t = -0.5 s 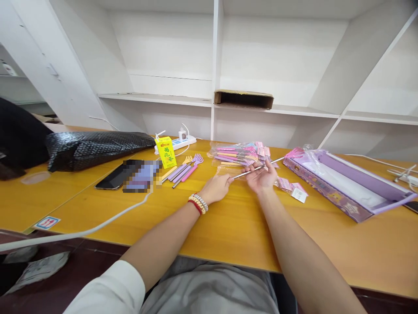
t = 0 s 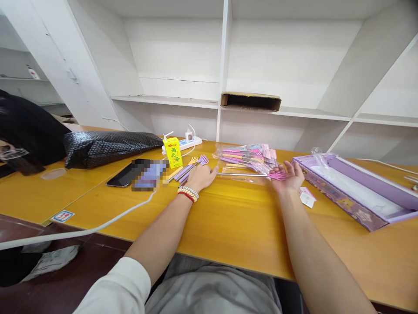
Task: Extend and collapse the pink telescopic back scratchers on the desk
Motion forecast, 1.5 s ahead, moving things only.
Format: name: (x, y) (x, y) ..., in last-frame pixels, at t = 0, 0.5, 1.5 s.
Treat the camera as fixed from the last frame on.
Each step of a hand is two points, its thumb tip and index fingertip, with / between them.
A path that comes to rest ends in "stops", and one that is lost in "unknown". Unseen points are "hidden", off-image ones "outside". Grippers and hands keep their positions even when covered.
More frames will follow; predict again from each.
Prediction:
pink telescopic back scratcher: (248, 175) (240, 182) (241, 180)
left hand: (218, 167)/(209, 178) (241, 186)/(222, 187) (236, 186)/(235, 186)
right hand: (296, 163)/(288, 164) (261, 165)/(260, 164) (265, 162)/(255, 158)

